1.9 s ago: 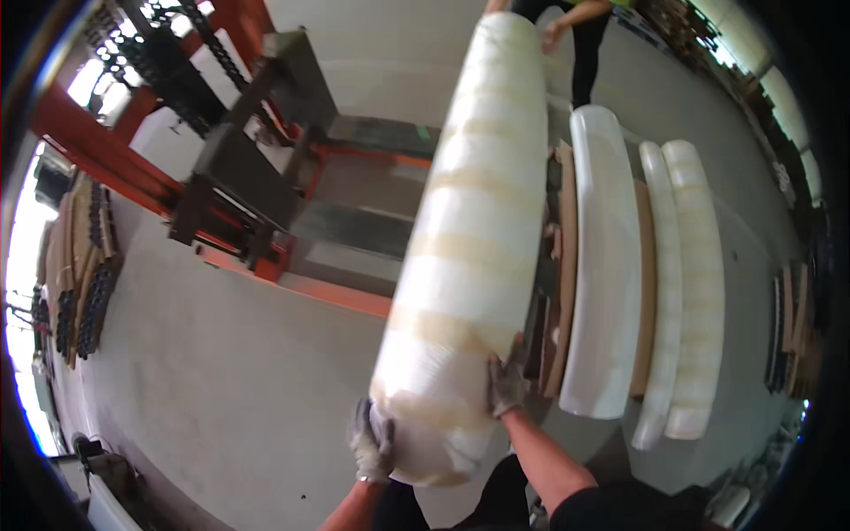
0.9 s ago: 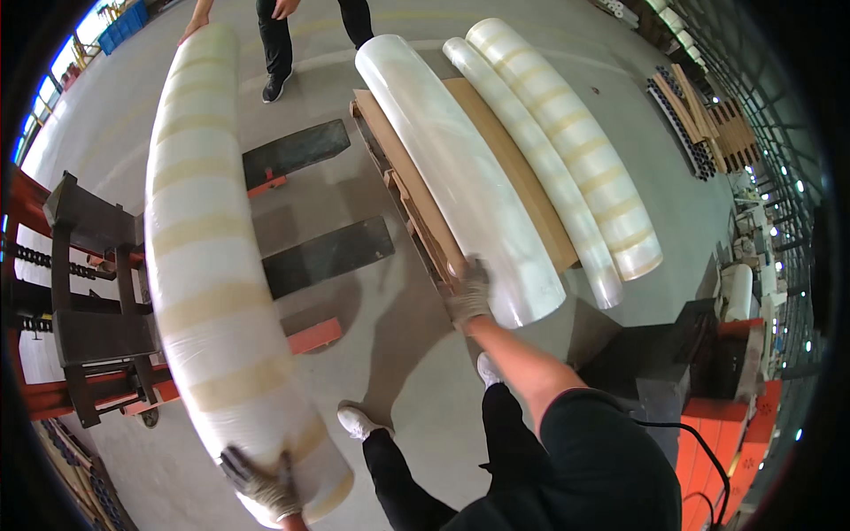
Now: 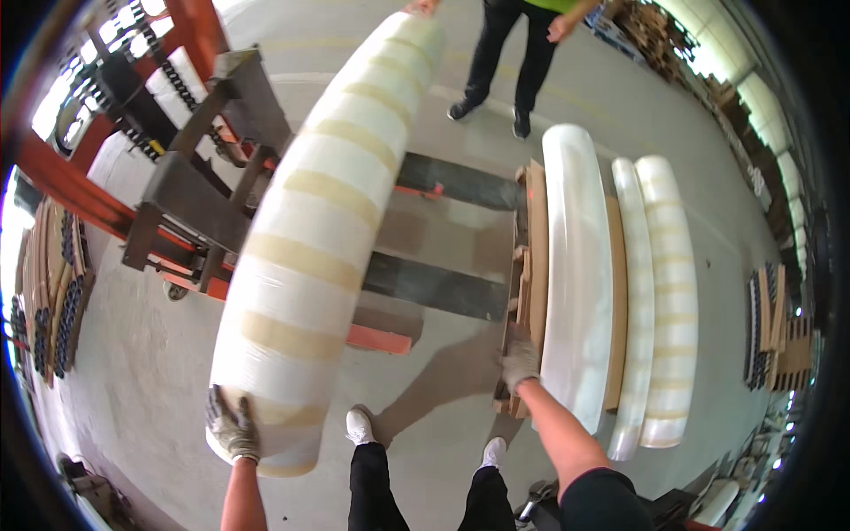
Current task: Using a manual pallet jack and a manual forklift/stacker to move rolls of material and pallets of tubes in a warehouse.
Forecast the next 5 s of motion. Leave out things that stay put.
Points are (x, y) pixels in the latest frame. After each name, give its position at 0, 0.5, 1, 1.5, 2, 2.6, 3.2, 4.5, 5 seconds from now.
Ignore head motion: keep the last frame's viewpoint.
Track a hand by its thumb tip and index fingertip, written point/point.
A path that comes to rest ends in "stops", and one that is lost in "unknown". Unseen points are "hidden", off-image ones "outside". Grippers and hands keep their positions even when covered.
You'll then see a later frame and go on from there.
large white film roll with tan tape bands: (316, 232) (252, 206) (248, 156) (278, 171) (315, 211) (319, 220) (278, 235) (174, 266) (174, 266)
orange manual stacker: (173, 173) (173, 173) (173, 173) (173, 173) (173, 173) (173, 173) (173, 173) (179, 111) (131, 119)
small wedge chock block: (232, 62) (232, 62) (235, 67) (264, 95) (413, 278) (383, 273) hidden hidden hidden
left hand: (241, 399)/(212, 388) (257, 400)/(223, 388) (257, 403)/(224, 387) (253, 408)/(221, 396) (244, 403)/(214, 392) (242, 410)/(212, 394) (254, 404)/(222, 389) (97, 388)/(101, 396) (83, 185)/(89, 186)
right hand: (493, 352)/(513, 325) (250, 159)/(264, 129) (242, 63)/(229, 50) (272, 105)/(277, 77) (417, 286)/(432, 272) (368, 277)/(377, 261) (377, 344)/(393, 333) unknown

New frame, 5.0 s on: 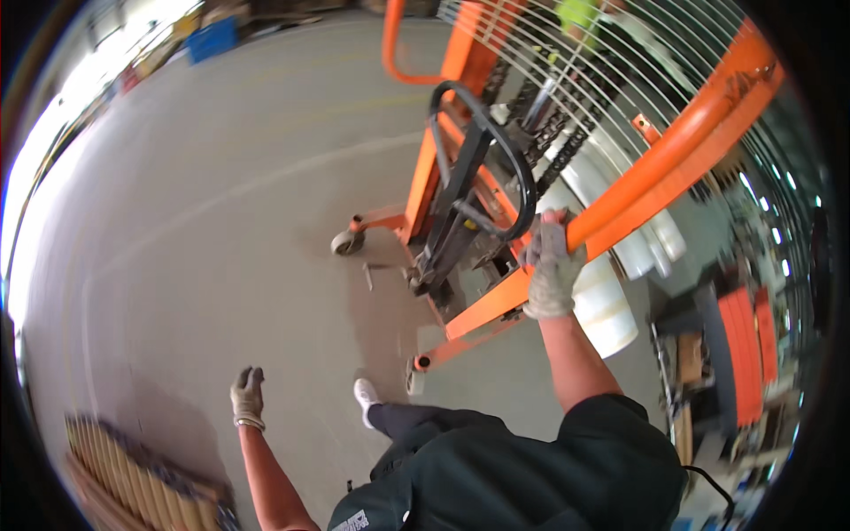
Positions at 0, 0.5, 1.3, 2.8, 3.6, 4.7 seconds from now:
orange manual stacker: (511, 199) (516, 165) (500, 134) (501, 94) (531, 118) (552, 148)
left hand: (257, 370)/(253, 368) (383, 72)/(381, 48) (428, 42)/(425, 49) (482, 43)/(484, 57) (535, 63)/(535, 73) (586, 96)/(582, 104)
right hand: (546, 218)/(548, 220) (573, 250)/(565, 263) (622, 324)/(617, 327) (547, 393)/(527, 396) (511, 322)/(480, 324) (454, 254)/(423, 251)

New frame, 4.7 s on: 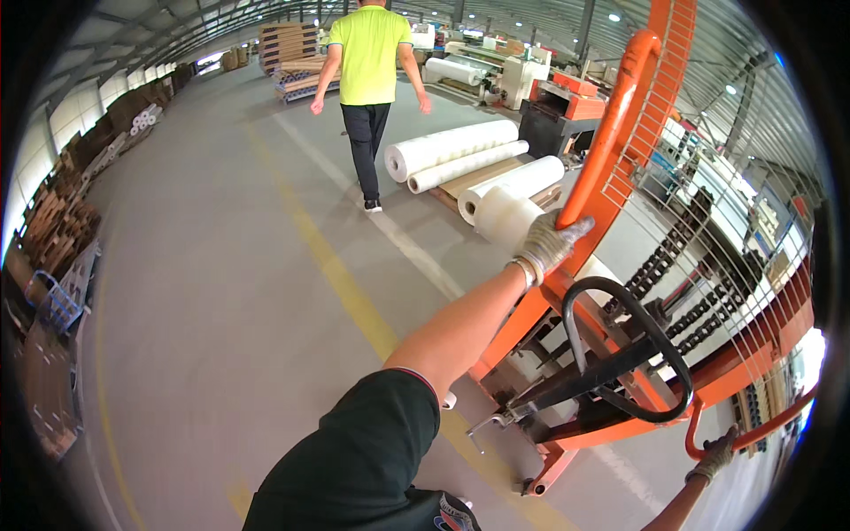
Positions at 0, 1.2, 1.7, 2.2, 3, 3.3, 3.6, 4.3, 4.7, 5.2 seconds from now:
orange manual stacker: (644, 325) (643, 305) (633, 295) (633, 303) (633, 295) (640, 299) (636, 298) (639, 292) (640, 300) (635, 311)
left hand: (591, 222)/(580, 231) (597, 199)/(588, 205) (599, 183)/(593, 188) (605, 193)/(599, 199) (603, 187)/(600, 191) (604, 191)/(600, 197) (604, 186)/(601, 190) stops
right hand: (737, 422)/(726, 438) (728, 450)/(717, 455) (731, 440)/(718, 454) (726, 463)/(712, 474) (721, 457)/(712, 467) (720, 468)/(710, 477) (722, 454)/(709, 469) (722, 451)/(709, 464) (721, 444)/(709, 455) (715, 466)/(722, 465)

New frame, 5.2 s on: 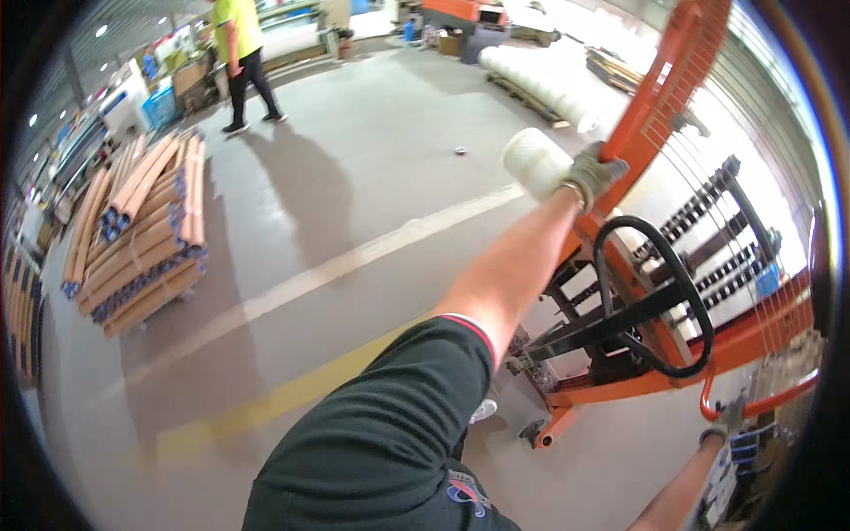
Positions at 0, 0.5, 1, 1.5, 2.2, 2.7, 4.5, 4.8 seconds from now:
orange manual stacker: (657, 279) (651, 276) (631, 303) (571, 377) outside hidden hidden hidden
left hand: (626, 166)/(617, 160) (602, 158)/(592, 146) (585, 165)/(572, 155) (435, 193)/(422, 181) (92, 454)/(90, 417) unknown
right hand: (736, 398)/(741, 395) (744, 396)/(740, 397) (740, 434)/(742, 426) (722, 497)/(718, 494) unknown

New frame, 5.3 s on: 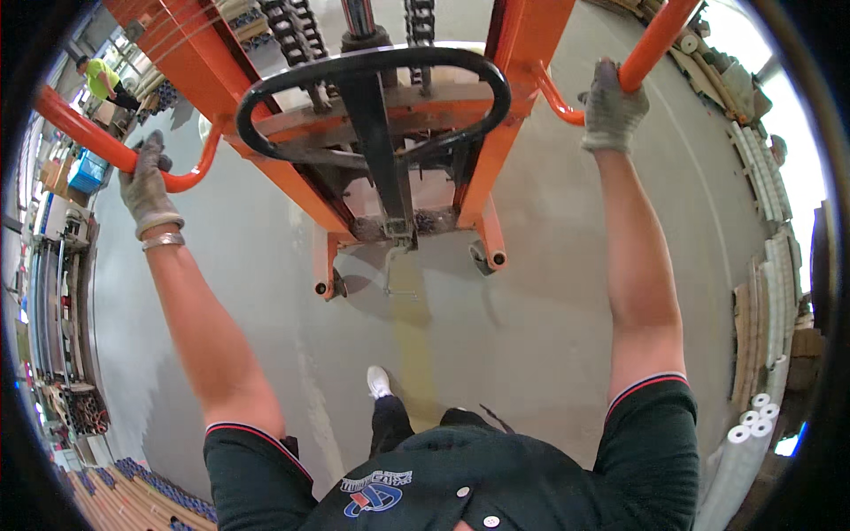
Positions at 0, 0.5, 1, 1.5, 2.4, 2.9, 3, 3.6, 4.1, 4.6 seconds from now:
orange manual stacker: (372, 86) (445, 100) (538, 131) (661, 124) (601, 25) (600, 30) (598, 24) (551, 13) (549, 16) (570, 33)
left hand: (156, 130)/(147, 137) (137, 149)/(144, 171) (111, 243)/(134, 261) (120, 392)/(165, 398) (313, 484)/(369, 448) (594, 434)/(532, 429) (623, 420)/(552, 420) (618, 368)/(579, 363) (669, 276)/(615, 320) (715, 201)/(664, 268)
right hand: (604, 59)/(606, 76) (653, 85)/(652, 98) (708, 115)/(708, 129) (709, 97)/(705, 113) (634, 13)/(640, 27) outside/(594, 1) outside outside outside outside

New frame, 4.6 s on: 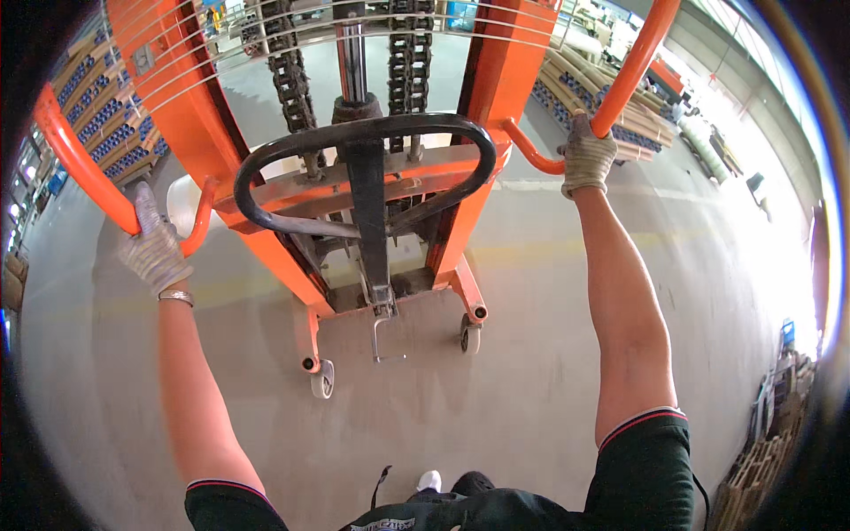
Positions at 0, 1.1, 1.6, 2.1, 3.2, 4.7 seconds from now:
orange manual stacker: (359, 139) (385, 118) (371, 118) (357, 116) (307, 125) (299, 113)
left hand: (144, 182)/(154, 207) (152, 203)/(165, 228) (164, 209)/(169, 231) (176, 196)/(180, 208) (192, 178)/(193, 191) (195, 183)/(199, 199)
right hand: (577, 108)/(580, 126) (556, 100)/(559, 115) (520, 95)/(526, 111) (504, 90)/(510, 104) (429, 74)/(437, 82) (442, 77)/(447, 85)

